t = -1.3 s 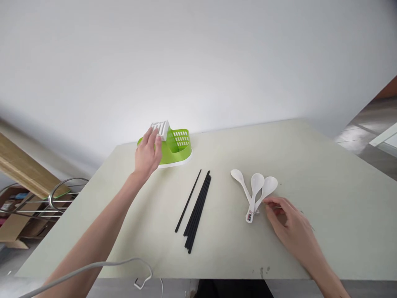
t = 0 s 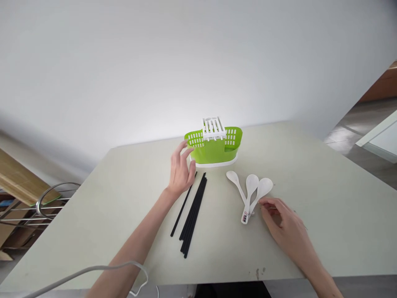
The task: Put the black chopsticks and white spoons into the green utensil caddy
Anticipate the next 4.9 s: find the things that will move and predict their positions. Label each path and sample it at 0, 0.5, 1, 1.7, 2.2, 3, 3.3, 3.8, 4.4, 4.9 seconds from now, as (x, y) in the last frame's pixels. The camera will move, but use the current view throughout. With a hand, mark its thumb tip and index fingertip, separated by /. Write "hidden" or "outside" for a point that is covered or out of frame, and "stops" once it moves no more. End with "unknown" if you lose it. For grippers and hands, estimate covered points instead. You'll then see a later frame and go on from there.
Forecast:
left hand: (194, 162)/(194, 150) (187, 175)/(187, 175) (193, 188)/(193, 183) (195, 193)/(194, 183) (196, 193)/(194, 184) (196, 196)/(195, 183) (195, 195)/(195, 184) (192, 194)/(195, 184) (189, 194)/(195, 184) (190, 189)/(194, 183)
right hand: (264, 208)/(260, 206) (264, 209)/(261, 208) (265, 217)/(264, 219) (261, 219)/(262, 223) (261, 219)/(260, 222) stops

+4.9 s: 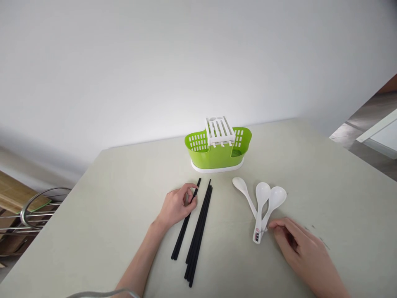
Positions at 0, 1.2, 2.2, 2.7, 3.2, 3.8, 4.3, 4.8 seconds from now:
pair of black chopsticks: (187, 218) (167, 198) (146, 176) (137, 191) (168, 187) (197, 199) (201, 206) (165, 170)
left hand: (192, 199)/(197, 191) (178, 191)/(181, 190) (146, 176)/(147, 177) (132, 178)/(143, 193) (158, 178)/(171, 184) (182, 180)/(187, 192) (188, 184)/(194, 197) (149, 157)/(158, 169)

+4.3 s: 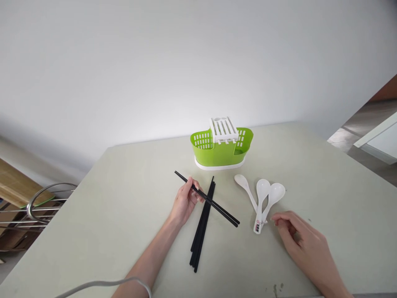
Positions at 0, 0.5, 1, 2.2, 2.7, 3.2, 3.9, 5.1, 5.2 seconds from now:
pair of black chopsticks: (206, 198) (173, 164) (192, 159) (222, 210) (185, 158) (176, 126) (192, 129) stops
left hand: (194, 177)/(198, 189) (158, 151)/(166, 163) (179, 137)/(184, 154) (205, 187)/(214, 198) (153, 136)/(167, 147) (161, 109)/(168, 123) (189, 115)/(190, 128) (205, 191)/(198, 194) (206, 193)/(198, 196)
right hand: (278, 222)/(274, 225) (274, 223)/(271, 226) (270, 224)/(262, 227) (258, 236)/(236, 240) (309, 214)/(292, 224) (295, 221)/(288, 230) (294, 218)/(286, 228) (291, 220)/(284, 226) (291, 221)/(284, 226)

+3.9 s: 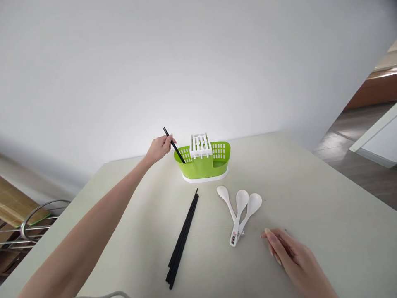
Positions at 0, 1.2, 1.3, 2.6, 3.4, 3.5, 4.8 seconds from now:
pair of black chopsticks: (182, 234) (182, 234) (182, 234) (182, 234) (181, 230) (180, 229) (162, 228)
left hand: (172, 135)/(175, 146) (188, 207)/(183, 210) (188, 209)/(183, 212) (186, 215)/(182, 215) (186, 217)/(183, 216) (184, 216)/(181, 216) (157, 217)/(159, 216)
right hand: (268, 233)/(265, 245) (267, 236)/(265, 242) (267, 237)/(265, 242) (267, 236)/(267, 244) (266, 235)/(267, 244) (265, 235)/(267, 244) (219, 278)/(217, 286)

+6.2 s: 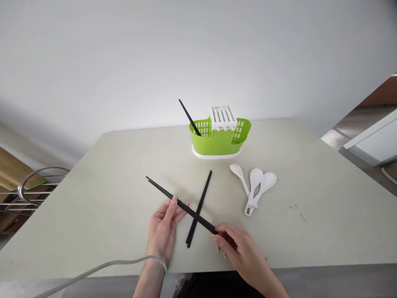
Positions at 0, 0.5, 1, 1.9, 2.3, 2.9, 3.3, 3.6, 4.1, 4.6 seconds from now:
pair of black chopsticks: (183, 205) (185, 206) (186, 206) (184, 205) (184, 206) (177, 211) (179, 207) (175, 180) (170, 101) (182, 111)
left hand: (179, 199)/(179, 203) (183, 200)/(184, 206) (184, 202)/(183, 207) (179, 199)/(184, 200) (174, 199)/(181, 198) (157, 195)/(157, 208) (157, 186)/(158, 204) (157, 158)/(156, 178) (155, 70)/(155, 88) (177, 95)/(176, 103)
right hand: (214, 235)/(213, 243) (214, 236)/(218, 249) (214, 236)/(215, 245) (215, 233)/(216, 244) (215, 233)/(216, 244) (216, 234)/(217, 246) (217, 234)/(220, 249) stops

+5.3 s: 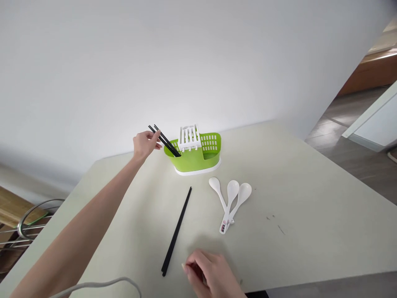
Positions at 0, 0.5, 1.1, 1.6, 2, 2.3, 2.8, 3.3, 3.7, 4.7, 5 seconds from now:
pair of black chopsticks: (178, 229) (178, 229) (178, 229) (155, 215) (136, 201) (153, 227) (164, 234) (165, 233) (165, 234) (163, 235) (161, 237)
left hand: (161, 132)/(160, 140) (153, 136)/(156, 146) (179, 219)/(178, 212) (159, 212)/(163, 217) (139, 199)/(139, 197) (147, 211)/(151, 210) (158, 216)/(160, 215) (160, 218)/(165, 217) (158, 221)/(164, 221) (147, 218)/(156, 217) (141, 217)/(150, 217)
right hand: (186, 268)/(189, 277) (187, 269)/(190, 276) (189, 265)/(191, 274) (190, 266)/(191, 275) (189, 265)/(191, 275) (188, 264)/(188, 267) (185, 270)/(194, 285) (187, 269)/(196, 285) (188, 270)/(200, 286) (192, 263)/(204, 281) (191, 263)/(204, 282)

